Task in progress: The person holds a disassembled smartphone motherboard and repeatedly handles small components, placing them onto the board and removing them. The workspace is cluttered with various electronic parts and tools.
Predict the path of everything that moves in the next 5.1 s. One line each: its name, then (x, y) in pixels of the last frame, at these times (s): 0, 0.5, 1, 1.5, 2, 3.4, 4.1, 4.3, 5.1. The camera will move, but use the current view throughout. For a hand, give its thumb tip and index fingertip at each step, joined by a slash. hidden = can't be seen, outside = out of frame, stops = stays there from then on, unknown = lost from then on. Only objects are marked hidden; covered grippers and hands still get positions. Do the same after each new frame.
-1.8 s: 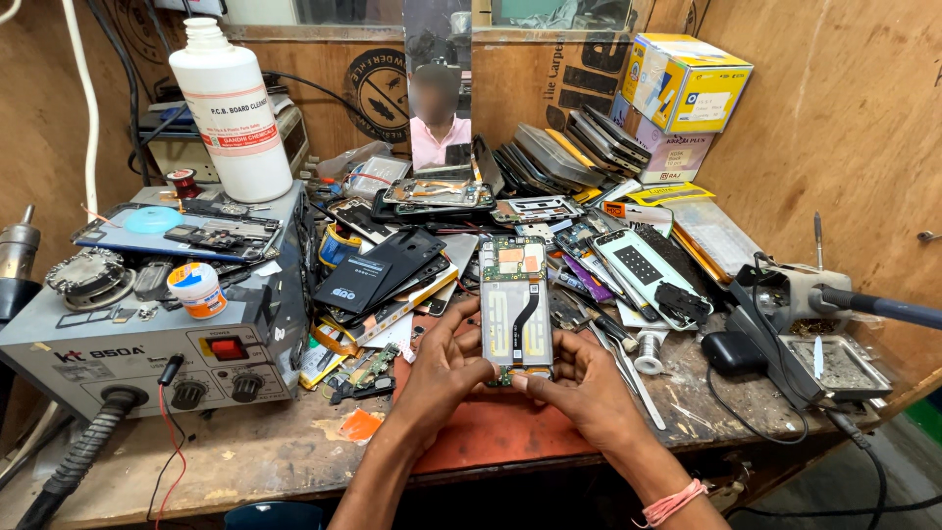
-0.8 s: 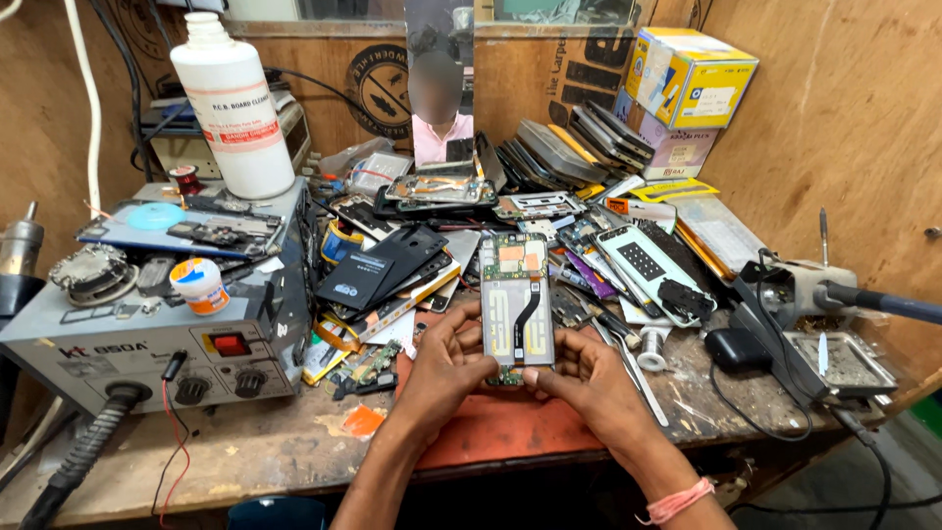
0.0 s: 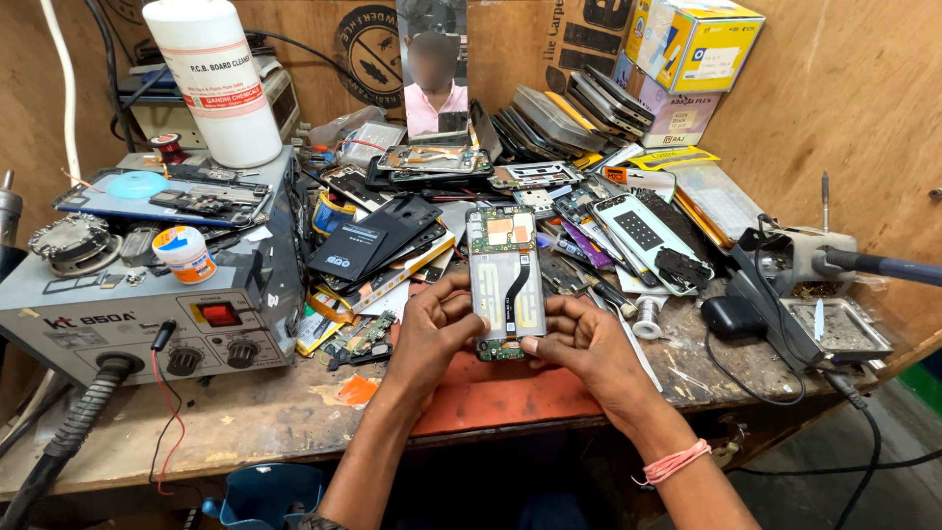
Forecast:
disassembled smartphone chassis with motherboard: (506, 283) (515, 279) (513, 279) (510, 278) (517, 284) (521, 283) (527, 288) (526, 288) (519, 284)
left hand: (485, 324)/(491, 285) (500, 338)/(499, 276) (502, 341)/(497, 283) (501, 342)/(494, 280) (502, 349)/(503, 284) (502, 348)/(505, 283) (506, 351)/(508, 284) (507, 352)/(511, 284) (504, 346)/(503, 281)
right hand: (528, 345)/(524, 317) (527, 351)/(529, 305) (535, 339)/(529, 305) (558, 317)/(531, 305) (569, 286)/(538, 308) (578, 295)/(546, 282) (578, 279)/(550, 281) (571, 283)/(548, 285) (557, 303)/(544, 281)

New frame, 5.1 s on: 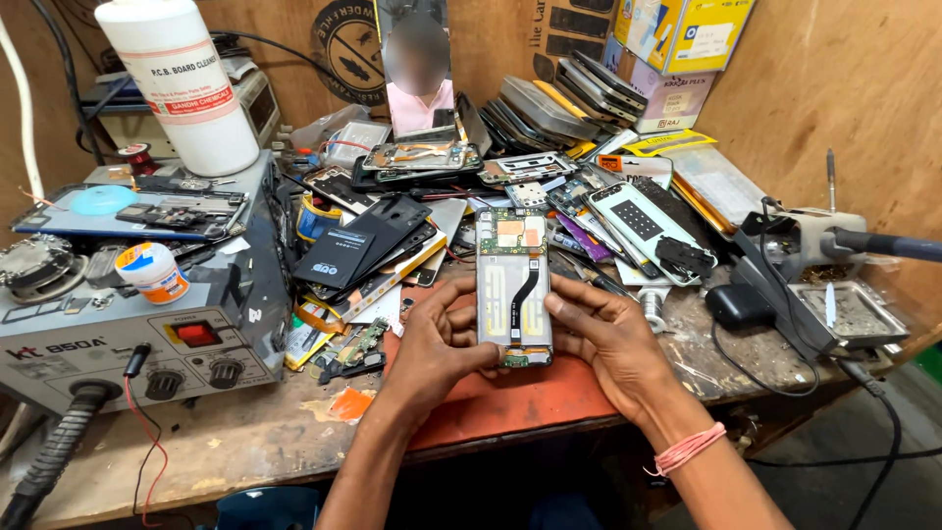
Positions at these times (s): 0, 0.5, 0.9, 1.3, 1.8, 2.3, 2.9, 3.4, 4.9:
disassembled smartphone chassis with motherboard: (514, 287) (505, 282) (502, 282) (499, 283) (498, 284) (504, 282) (502, 280) (521, 290) (571, 273)
left hand: (501, 353)/(496, 284) (495, 343)/(489, 282) (492, 341)/(486, 280) (506, 338)/(485, 279) (509, 337)/(484, 283) (487, 333)/(487, 282) (499, 343)/(487, 279) (456, 291)/(462, 267) (519, 338)/(513, 314)
right hand: (554, 305)/(539, 282) (548, 317)/(538, 290) (537, 325)/(533, 290) (533, 328)/(531, 293) (532, 328)/(530, 293) (541, 323)/(538, 289) (539, 323)/(536, 286) (564, 301)/(550, 286) (609, 293)/(593, 274)

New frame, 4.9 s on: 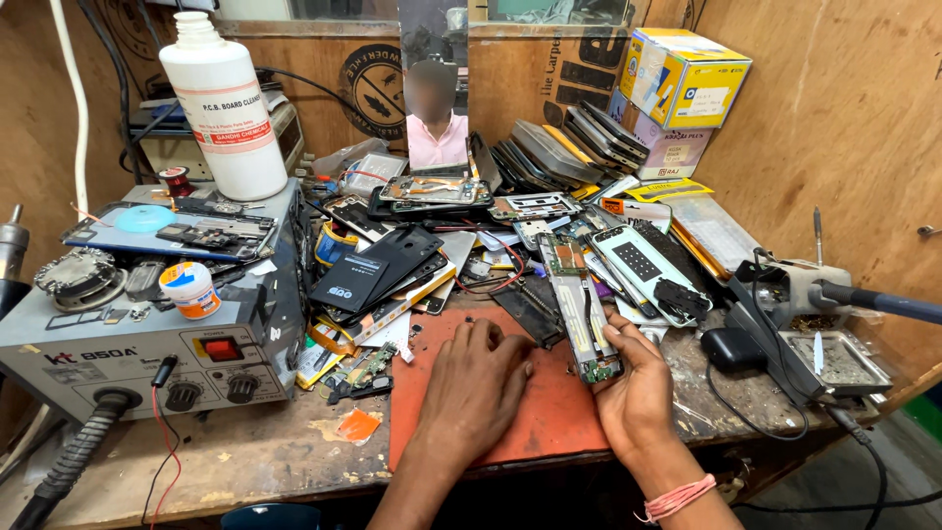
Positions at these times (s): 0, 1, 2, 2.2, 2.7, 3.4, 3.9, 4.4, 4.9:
disassembled smartphone chassis with motherboard: (578, 308) (595, 306) (550, 322) (547, 324) (552, 332) (535, 364) (573, 338) (555, 345) (542, 355)
left hand: (527, 368)/(523, 345) (558, 401)/(570, 372) (486, 355)/(486, 323) (494, 352)/(495, 326) (461, 325)/(464, 314) (477, 316)/(481, 300) (476, 345)/(475, 334) (486, 350)/(489, 340) (475, 340)/(477, 328)
right hand: (614, 329)/(599, 310) (624, 331)/(606, 312) (594, 331)/(578, 314) (589, 338)/(573, 316) (594, 350)/(574, 316) (552, 343)/(544, 335) (596, 329)/(585, 317) (575, 333)/(566, 322) (561, 335)/(548, 322)

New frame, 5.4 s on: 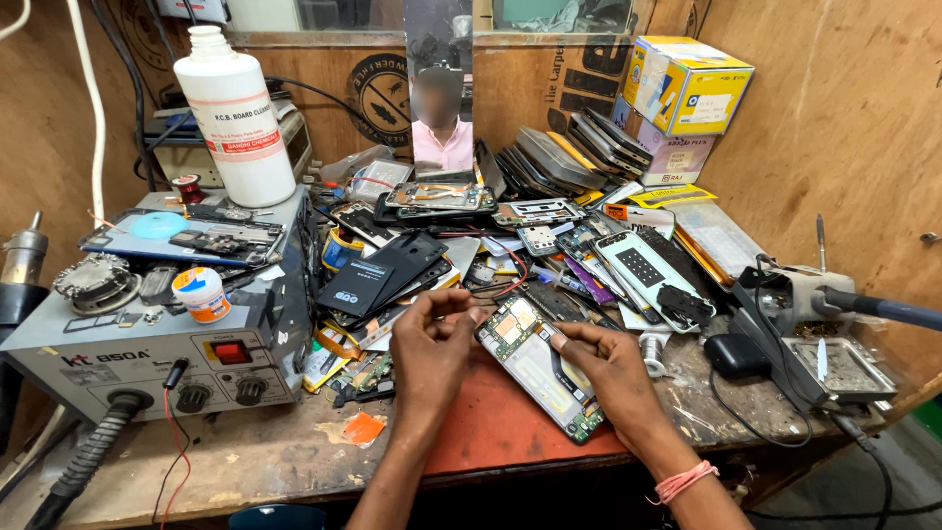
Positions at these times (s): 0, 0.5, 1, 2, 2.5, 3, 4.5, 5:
small black phone component: (478, 308) (483, 315) (460, 323) (473, 322) (475, 323) (462, 323) (470, 306) (481, 311)
left hand: (473, 317)/(466, 302) (478, 322)/(473, 304) (444, 328)/(449, 325) (467, 326)/(463, 312) (470, 328)/(468, 311) (452, 333)/(458, 323) (468, 310)/(467, 304) (479, 312)/(477, 312)
right hand: (557, 345)/(546, 333) (556, 347)/(543, 336) (565, 341)/(555, 331) (563, 345)/(550, 332) (561, 345)/(548, 335) (574, 339)/(565, 326) (567, 344)/(557, 333) (567, 347)/(555, 334)

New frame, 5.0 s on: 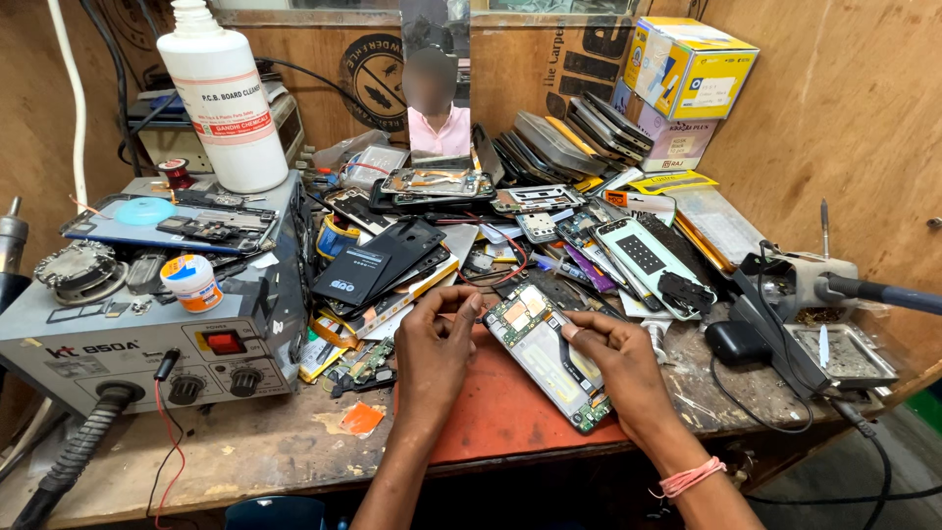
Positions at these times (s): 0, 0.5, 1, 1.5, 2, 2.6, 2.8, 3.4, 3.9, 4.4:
disassembled smartphone chassis with motherboard: (548, 356) (546, 359) (546, 358) (548, 359) (547, 359) (546, 357) (561, 342) (560, 344) (567, 332) (556, 342)
small black phone component: (481, 297) (486, 298) (484, 305) (490, 312) (490, 312) (467, 316) (468, 385) stops
tiny black camera module: (480, 319) (480, 319) (480, 319) (480, 319) (480, 319) (480, 319) (480, 319) (480, 319) (489, 309) (498, 299)
left hand: (479, 299)/(477, 298) (480, 298)/(482, 293) (478, 311)/(484, 298) (484, 320)/(491, 302) (483, 322)/(491, 304) (465, 315)/(462, 312) (461, 386)/(443, 379) (455, 333)/(451, 320) (503, 323)/(506, 317) (497, 306)/(488, 300)
right hand: (568, 335)/(556, 322) (563, 336)/(551, 322) (564, 336)/(551, 324) (564, 336)/(549, 325) (562, 337)/(550, 325) (566, 332)/(553, 321) (585, 321)/(574, 309) (582, 324)/(571, 314) (592, 318)/(580, 306) (581, 328)/(568, 314)

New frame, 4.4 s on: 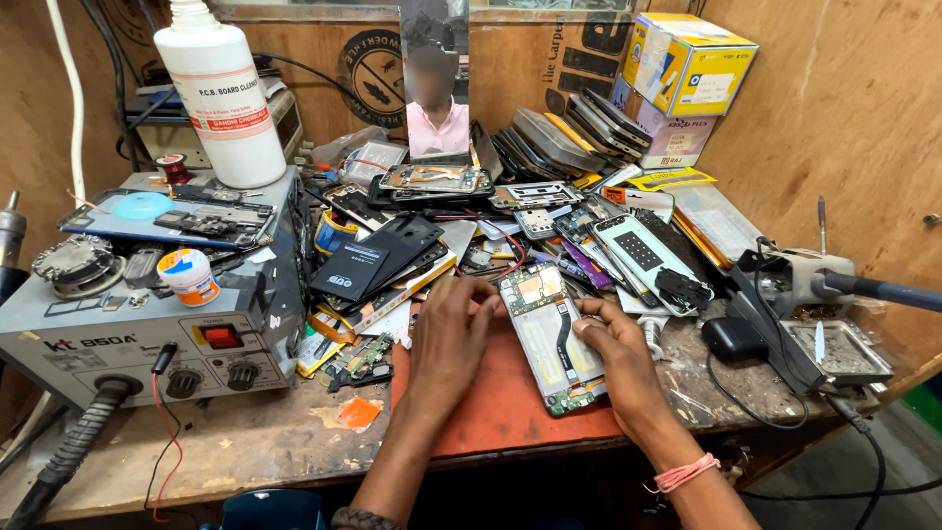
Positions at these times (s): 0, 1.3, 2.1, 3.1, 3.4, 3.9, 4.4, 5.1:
disassembled smartphone chassis with motherboard: (553, 337) (546, 357) (547, 358) (543, 358) (543, 359) stops
tiny black camera module: (496, 294) (494, 294) (499, 302) (488, 283) (480, 284) (466, 288) (495, 293) (500, 296)
left hand: (495, 302)/(486, 296) (490, 302)/(489, 289) (496, 309)/(491, 301) (487, 285)/(488, 283) (479, 279)/(483, 280) (466, 292)/(457, 294) (494, 299)/(490, 294) (496, 305)/(491, 303)
right hand: (578, 324)/(565, 309) (566, 334)/(546, 324) (568, 335)/(548, 324) (575, 341)/(553, 318) (575, 342)/(553, 321) stops

